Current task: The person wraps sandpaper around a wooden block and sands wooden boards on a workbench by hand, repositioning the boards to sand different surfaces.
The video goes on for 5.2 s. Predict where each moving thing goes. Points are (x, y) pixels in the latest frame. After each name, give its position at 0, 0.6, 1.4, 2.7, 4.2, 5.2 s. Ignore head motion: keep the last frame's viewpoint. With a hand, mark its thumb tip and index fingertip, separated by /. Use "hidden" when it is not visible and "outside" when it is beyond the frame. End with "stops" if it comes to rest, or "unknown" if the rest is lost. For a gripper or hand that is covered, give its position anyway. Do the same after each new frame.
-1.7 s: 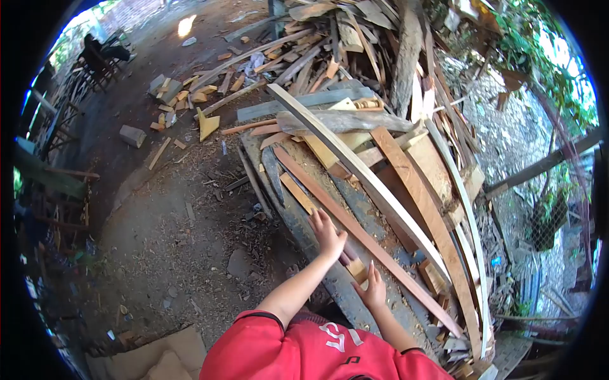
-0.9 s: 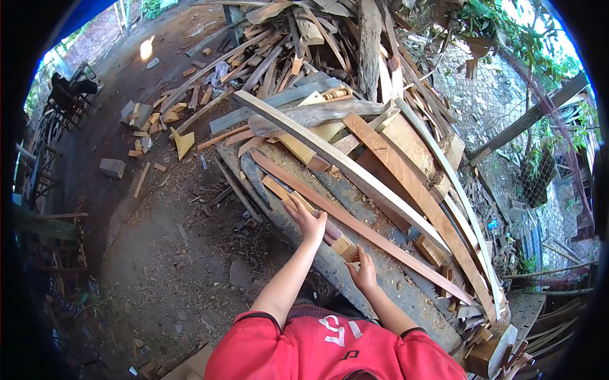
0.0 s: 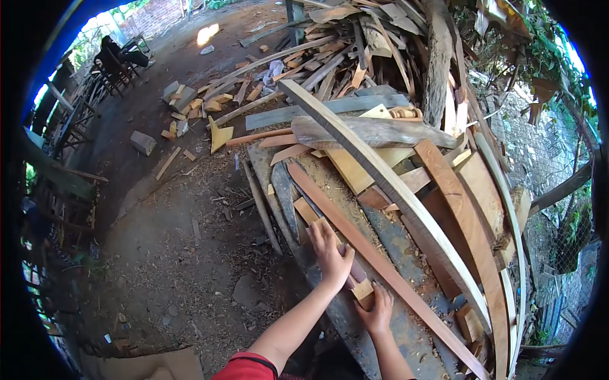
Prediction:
wooden block wrapped in maroon sandpaper: (346, 266) (335, 273) (342, 280) (356, 292) (379, 334) (347, 277)
left hand: (347, 247)/(324, 222) (334, 255)/(310, 231) (342, 261)/(327, 235) (369, 290)/(339, 272) (388, 328)/(369, 310) (356, 268)/(334, 244)
right hand: (356, 306)/(374, 285) (348, 313)/(363, 293) (352, 317)/(368, 298) (365, 327)/(371, 309) (382, 363)/(386, 348) (350, 315)/(357, 293)

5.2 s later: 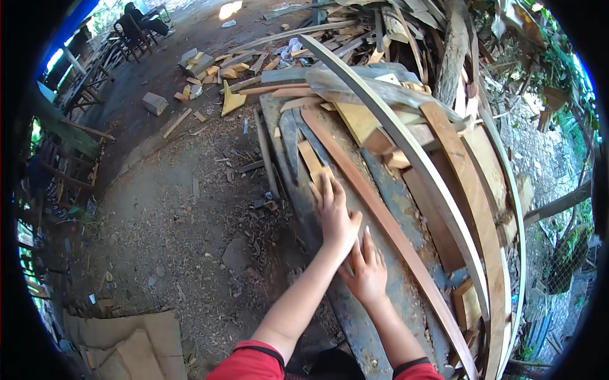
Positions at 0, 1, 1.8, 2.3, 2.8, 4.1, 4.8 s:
wooden block wrapped in maroon sandpaper: (344, 219) (324, 164) (321, 178) (344, 235) (340, 215) (308, 141) (374, 285)
left hand: (355, 212)/(335, 179) (335, 163)/(319, 133) (333, 174)/(314, 149) (356, 227)/(337, 194) (353, 210)/(336, 182) (324, 143)/(303, 116) (386, 284)/(369, 252)
right hand: (344, 264)/(354, 237) (332, 210)/(336, 188) (330, 219)/(332, 196) (350, 275)/(353, 257) (348, 255)/(350, 236) (320, 180)/(323, 154) (375, 322)/(381, 303)

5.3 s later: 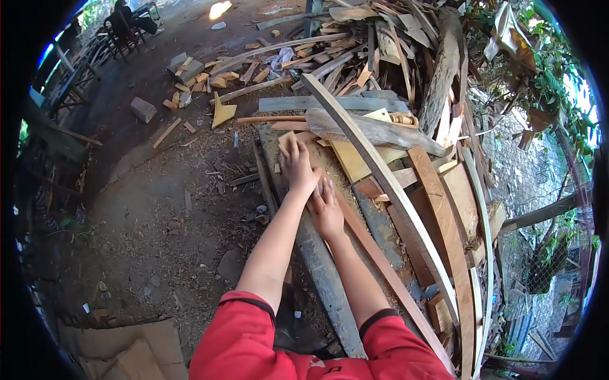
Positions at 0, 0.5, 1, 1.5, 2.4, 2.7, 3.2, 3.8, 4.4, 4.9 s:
wooden block wrapped in maroon sandpaper: (304, 172) (356, 315) (307, 190) (348, 285) (364, 297) (345, 273) (310, 183) (336, 254) (324, 238) (346, 271)
left hand: (318, 172)/(300, 145) (365, 309)/(354, 288) (322, 186)/(296, 160) (359, 278)/(344, 254) unknown
right hand: (316, 208)/(317, 188) (360, 339)/(364, 324) (316, 220)/(318, 199) (352, 313)/(355, 298) (362, 328)/(366, 316) (348, 301)/(350, 287) (320, 224)/(320, 201) (342, 283)/(342, 267) (332, 274)/(332, 254) (352, 298)/(352, 284)

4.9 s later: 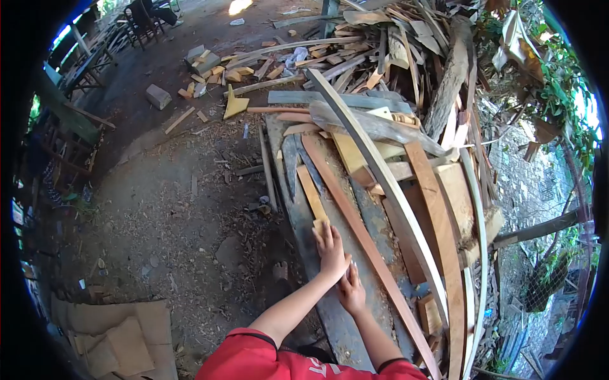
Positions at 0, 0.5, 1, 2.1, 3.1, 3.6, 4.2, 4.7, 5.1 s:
wooden block wrapped in maroon sandpaper: (336, 256) (312, 172) (354, 281) (362, 285) (365, 294) (366, 295) (364, 296) (368, 296) (369, 299)
left hand: (345, 252)/(332, 226) (320, 177)/(308, 146) (361, 275)/(345, 247) (355, 300)/(339, 279) (350, 299)/(342, 266) (353, 299)/(350, 269) (352, 299)/(355, 275) (354, 294)/(352, 271) (364, 294)/(351, 263)
right hand: (340, 286)/(341, 270) (315, 212)/(318, 193) (353, 307)/(356, 292) (351, 314)/(371, 293) (366, 303)/(368, 300) (354, 316)/(361, 301) (353, 307)/(355, 305) (360, 305)/(361, 303) (356, 311)/(356, 305)

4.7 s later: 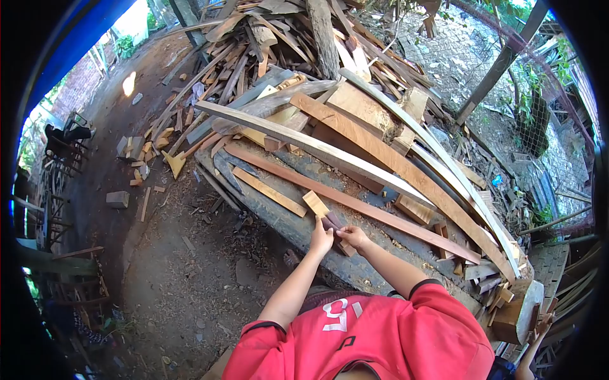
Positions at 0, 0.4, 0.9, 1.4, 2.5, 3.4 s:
wooden block wrapped in maroon sandpaper: (330, 222) (330, 223) (328, 223) (328, 223) (328, 224) (293, 252)
left hand: (329, 230)/(316, 214) (334, 224)/(308, 208) (337, 225)/(315, 210) (289, 253)/(284, 252) (254, 309)/(249, 309) unknown
right hand: (335, 234)/(337, 233) (334, 241)/(333, 237) (336, 239)/(341, 234) (341, 235)/(347, 230) (344, 232)/(348, 223) (228, 273)/(222, 257)

